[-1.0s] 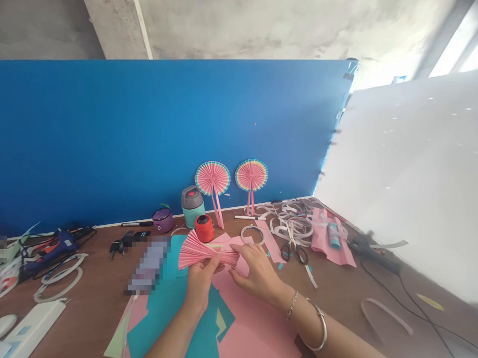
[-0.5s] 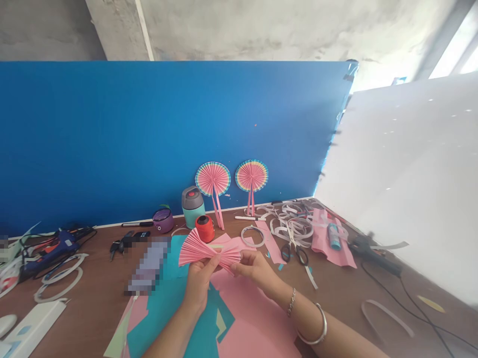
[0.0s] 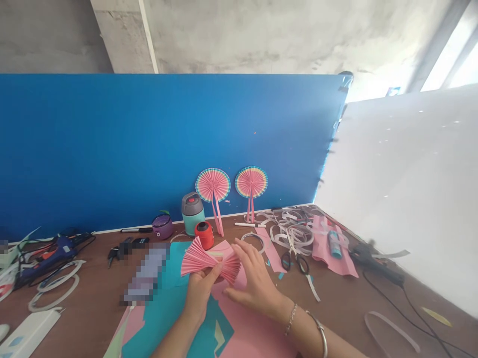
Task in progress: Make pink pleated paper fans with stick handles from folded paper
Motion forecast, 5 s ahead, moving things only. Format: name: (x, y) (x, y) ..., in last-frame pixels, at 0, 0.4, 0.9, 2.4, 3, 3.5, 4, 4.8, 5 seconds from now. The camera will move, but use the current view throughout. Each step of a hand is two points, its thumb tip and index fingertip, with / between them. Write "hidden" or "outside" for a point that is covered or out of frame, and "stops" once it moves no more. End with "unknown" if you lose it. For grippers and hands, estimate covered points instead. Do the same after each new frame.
left hand: (224, 261)/(226, 255) (228, 269)/(227, 263) (224, 267)/(222, 266) (211, 257)/(212, 248) (211, 261)/(212, 248) (200, 256)/(209, 244) (210, 264)/(210, 244) (204, 253)/(204, 252) (200, 251)/(200, 249)
right hand: (230, 285)/(232, 246) (238, 275)/(235, 276) (236, 278)/(231, 274) (236, 278)/(235, 282) (237, 278)/(231, 281) (236, 276)/(233, 281) (235, 274)/(234, 280) (236, 280)/(233, 281) (237, 276)/(234, 278)

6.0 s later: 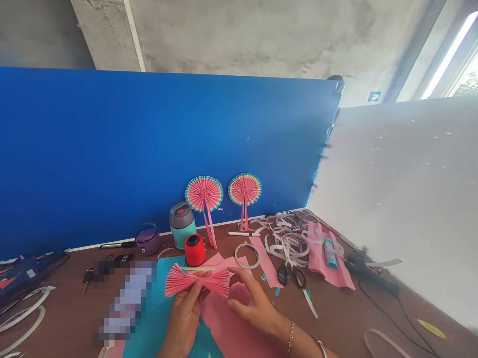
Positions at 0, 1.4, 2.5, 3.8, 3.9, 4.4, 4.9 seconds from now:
pink pleated paper fan piece: (199, 281) (203, 288) (208, 292) (202, 287) (202, 286) (205, 295) (206, 297)
left hand: (202, 280)/(206, 272) (208, 285)/(211, 274) (209, 285)/(215, 280) (204, 281)/(209, 279) (204, 281)/(209, 280) (206, 285)/(213, 285) (207, 286)/(211, 285)
right hand: (229, 307)/(227, 271) (232, 290)/(233, 294) (229, 296)/(225, 302) (257, 237)/(254, 240) (252, 232)/(249, 237) (220, 292)/(219, 299) (229, 282)/(220, 271)

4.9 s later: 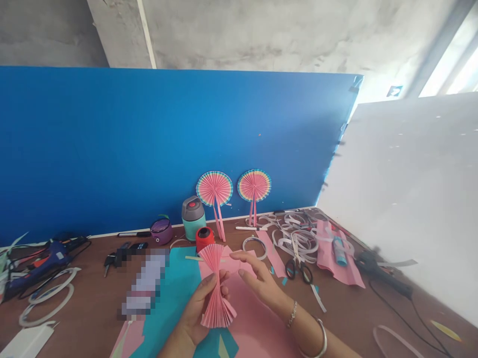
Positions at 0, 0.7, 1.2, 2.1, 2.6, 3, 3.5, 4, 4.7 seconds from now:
pink pleated paper fan piece: (217, 283) (219, 282) (221, 282) (221, 261) (224, 263) (227, 283) (165, 250) (168, 225) (226, 258)
left hand: (218, 274)/(222, 273) (221, 273)/(226, 270) (225, 275)/(228, 271) (213, 275)/(220, 276) (209, 275)/(219, 272) (212, 287)/(226, 288) (169, 253)/(166, 248) (170, 225)/(169, 219) (225, 256)/(221, 248)
right hand: (240, 271)/(231, 261) (238, 275)/(235, 280) (242, 276)/(240, 281) (241, 277)/(236, 282) (241, 268)/(237, 273) (243, 265)/(237, 270) (211, 219)/(209, 221) (237, 202)/(234, 203) (227, 266)/(218, 254)

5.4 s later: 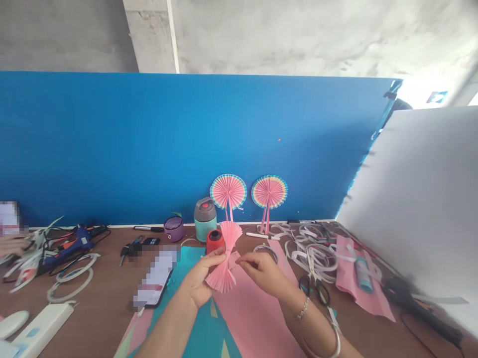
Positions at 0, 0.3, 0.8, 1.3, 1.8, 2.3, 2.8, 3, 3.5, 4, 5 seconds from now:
pink pleated paper fan piece: (226, 259) (234, 262) (232, 260) (228, 258) (229, 258) (223, 241) (244, 274) (250, 282) (225, 254) (233, 261) (236, 261)
thin red thread: (233, 261) (238, 258) (238, 256) (238, 257) (238, 259) (243, 260) (250, 262) (251, 261) (236, 265) (236, 260) (239, 261)
left hand: (228, 256)/(227, 247) (235, 261)/(233, 252) (234, 260)/(233, 254) (232, 257)/(229, 249) (232, 257)/(226, 248) (219, 252)/(211, 241) (229, 269)/(241, 254) (235, 276)/(247, 258) (229, 252)/(221, 239) (235, 260)/(226, 246) (240, 258)/(240, 259)
right hand: (240, 262)/(235, 268) (239, 253)/(244, 265) (242, 254)/(247, 264) (246, 256)/(248, 263) (245, 260)/(247, 267) (247, 267)/(247, 277) (259, 252)/(256, 260) (261, 245)/(259, 251) (245, 269)/(246, 277) (241, 262)/(237, 258) (238, 257)/(240, 265)

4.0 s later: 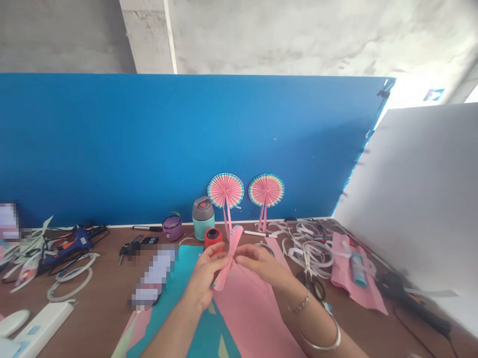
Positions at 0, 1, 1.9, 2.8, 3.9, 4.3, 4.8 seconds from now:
pink pleated paper fan piece: (229, 259) (232, 258) (229, 258) (233, 258) (233, 256) (231, 256) (231, 249)
left hand: (231, 257)/(223, 244) (236, 255)/(236, 256) (234, 254)/(233, 257) (235, 256)/(237, 253) (237, 256)/(236, 256) (235, 255)/(234, 255) (231, 252)/(228, 247)
right hand: (238, 258)/(234, 255) (234, 254)/(236, 262) stops

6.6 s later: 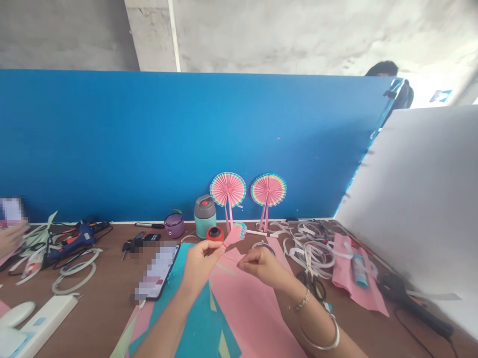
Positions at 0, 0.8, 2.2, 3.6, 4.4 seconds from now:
pink pleated paper fan piece: (232, 239) (247, 293) (254, 295) (224, 237) (222, 250)
thin red thread: (231, 258) (240, 268) (241, 268) (225, 260) (230, 254)
left hand: (225, 248)/(225, 247) (232, 280)/(238, 292) (236, 285)/(241, 291) (213, 246)/(216, 248) (204, 253)/(211, 258)
right hand: (242, 265)/(248, 277) (246, 252)/(244, 257) (244, 251)/(241, 256) (236, 267)/(244, 286) (241, 254)/(237, 263)

